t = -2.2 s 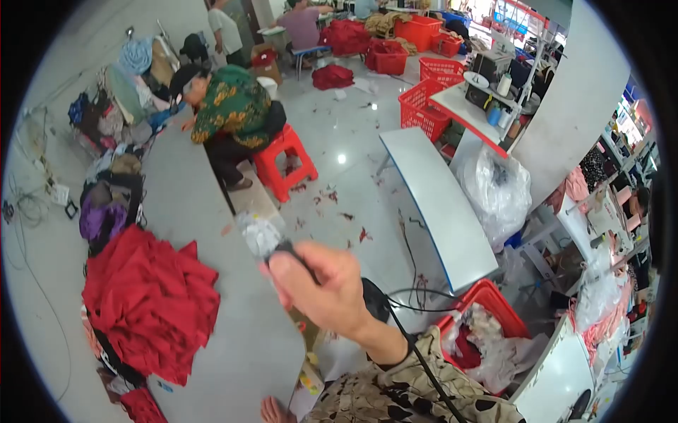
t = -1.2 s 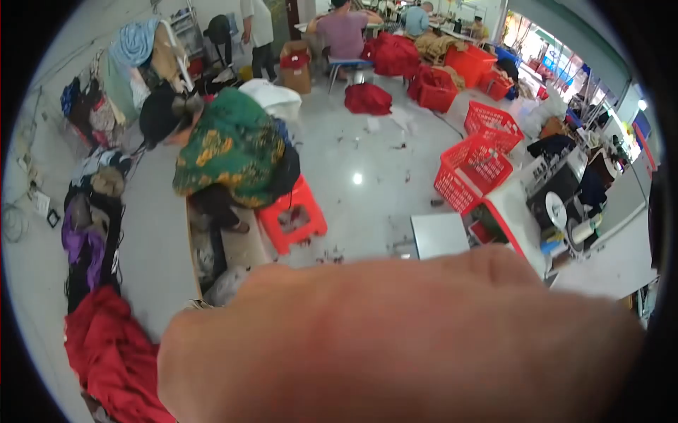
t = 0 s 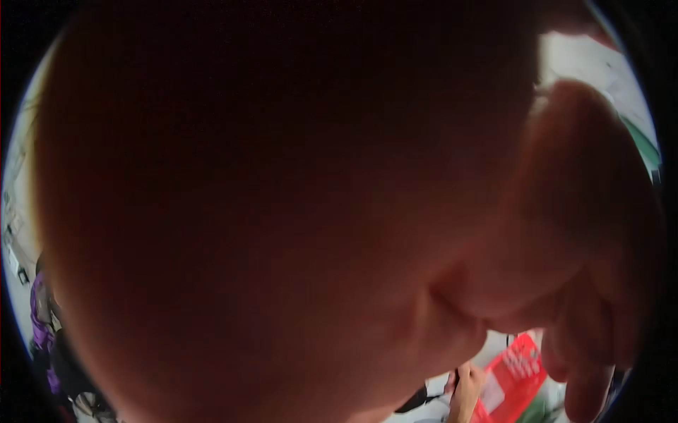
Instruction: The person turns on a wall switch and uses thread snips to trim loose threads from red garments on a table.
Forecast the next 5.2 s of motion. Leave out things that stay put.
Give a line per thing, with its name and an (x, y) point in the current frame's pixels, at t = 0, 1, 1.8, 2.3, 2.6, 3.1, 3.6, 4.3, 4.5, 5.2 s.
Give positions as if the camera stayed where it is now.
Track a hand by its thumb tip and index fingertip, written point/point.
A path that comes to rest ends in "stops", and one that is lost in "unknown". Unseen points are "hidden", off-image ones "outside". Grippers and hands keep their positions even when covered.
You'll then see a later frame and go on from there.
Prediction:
black pouch with strap: (413, 400) (372, 204) (347, 174) (340, 171) (336, 169) (337, 161) (358, 183) (412, 243) (418, 261) outside
red elastic-waist garment: (323, 182) (323, 182) (323, 182) (332, 180) (334, 184) (350, 158) (382, 170) (430, 230) (448, 249) (443, 420)
left hand: (391, 280)/(389, 141) (341, 94)/(339, 82) (317, 177)/(315, 180) (324, 175)/(314, 179) (330, 180)/(327, 188) (350, 156)/(353, 157) (377, 161)/(382, 166) (438, 220)/(439, 230) (457, 240)/(451, 250) (487, 396)/(475, 411)
right hand: (463, 356)/(449, 369) (391, 191)/(389, 197) (355, 169)/(354, 173) (343, 160)/(342, 163) (339, 158)/(337, 161) (342, 151)/(340, 155) (366, 173)/(363, 179) (412, 232)/(405, 234) (414, 249)/(410, 248) outside

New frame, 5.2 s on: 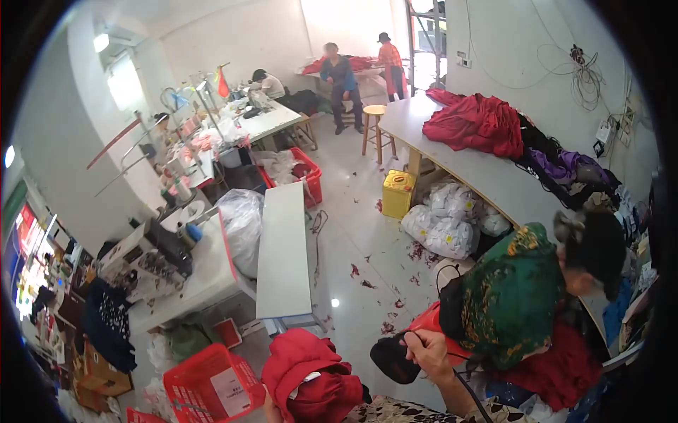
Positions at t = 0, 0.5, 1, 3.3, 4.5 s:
black pouch with strap: (394, 358) (367, 217) (377, 132) (404, 119) (404, 119)
red elastic-waist garment: (310, 376) (298, 220) (317, 143) (404, 84) (408, 92)
left hand: (270, 395)/(279, 381) (278, 228)/(292, 229) (301, 140)/(309, 143) (408, 87)/(408, 89) (416, 96)/(417, 98)
right hand: (407, 337)/(403, 348) (375, 145)/(371, 154) (382, 68)/(381, 71) (417, 89)/(421, 90) (423, 87)/(424, 88)

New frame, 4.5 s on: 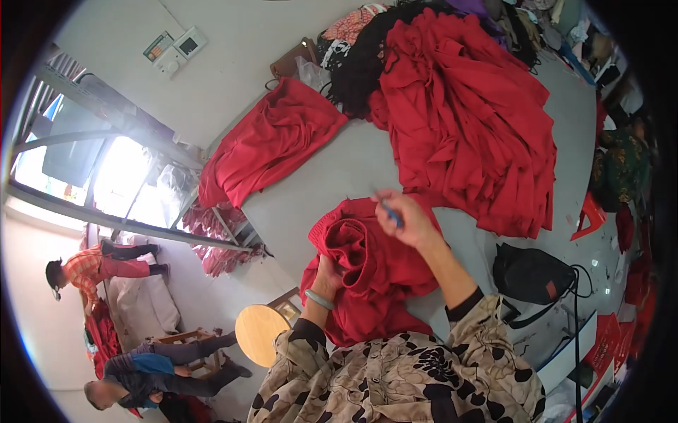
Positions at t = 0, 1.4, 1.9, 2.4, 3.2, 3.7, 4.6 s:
blue thread snips: (389, 211) (469, 213) (464, 293) (413, 272) (378, 301) (377, 300) (389, 295)
left hand: (333, 236)/(351, 234) (296, 202)/(294, 205) (309, 294)/(310, 284) (367, 271)/(361, 268) (358, 295)/(357, 297) (364, 306)/(362, 306) (369, 309)/(367, 302)
right hand: (383, 202)/(374, 199) (451, 208)/(456, 203) (460, 292)/(460, 280) (401, 267)/(393, 265) (380, 285)/(380, 305) (377, 286)/(381, 307) (393, 283)/(394, 304)

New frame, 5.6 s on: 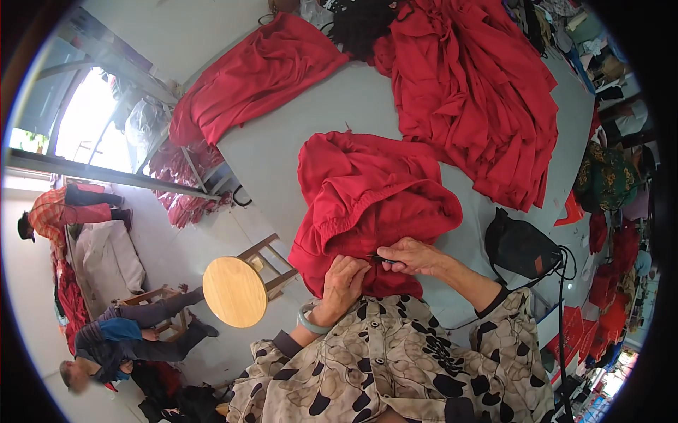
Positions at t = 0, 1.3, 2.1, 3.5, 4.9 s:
left hand: (366, 270)/(367, 266) (359, 270)/(359, 266) (360, 274)/(362, 269) (363, 278)/(362, 279) (363, 281)/(363, 277)

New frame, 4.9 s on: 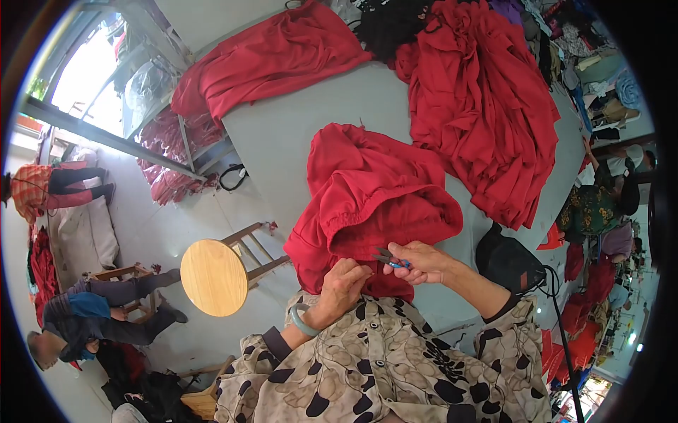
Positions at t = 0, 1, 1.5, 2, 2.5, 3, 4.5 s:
red elastic-waist garment: (371, 206) (393, 204) (425, 214) (398, 214) (398, 209) (394, 205) (387, 204)
blue thread snips: (392, 260) (397, 254) (419, 211) (429, 212) (453, 234) (410, 237) (408, 238)
left hand: (367, 277)/(368, 273) (373, 275)/(369, 278) (379, 234)/(377, 230) (392, 226)/(392, 221) (389, 238)/(386, 236) (387, 241)/(381, 240) (386, 244)/(383, 241)
right hand: (392, 244)/(389, 272) (397, 262)/(400, 238) (424, 213)/(430, 200) (420, 209)/(421, 208) (455, 229)/(438, 233) (417, 223)/(401, 245) (416, 224)/(401, 250)

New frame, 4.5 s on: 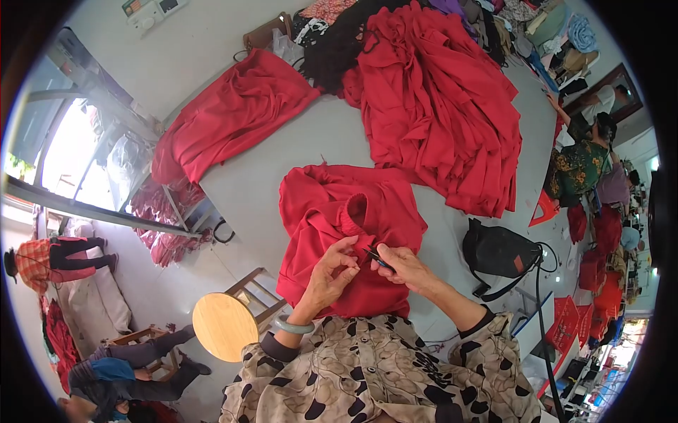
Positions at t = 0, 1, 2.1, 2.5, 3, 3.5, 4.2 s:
blue thread snips: (378, 259) (388, 226) (392, 250) (377, 277) (373, 270) (417, 241) hidden
left hand: (358, 270)/(355, 268) (319, 264)/(311, 259) (353, 257)/(354, 258) (354, 258)/(356, 258) (362, 265)/(361, 265) (332, 229)/(329, 224) (295, 207)/(284, 197)
right hand: (382, 246)/(375, 271) (376, 230)/(382, 234) (382, 250)/(379, 247) (384, 262)/(368, 284) (380, 266)/(369, 283) (409, 240)/(409, 239) (386, 178)/(391, 175)

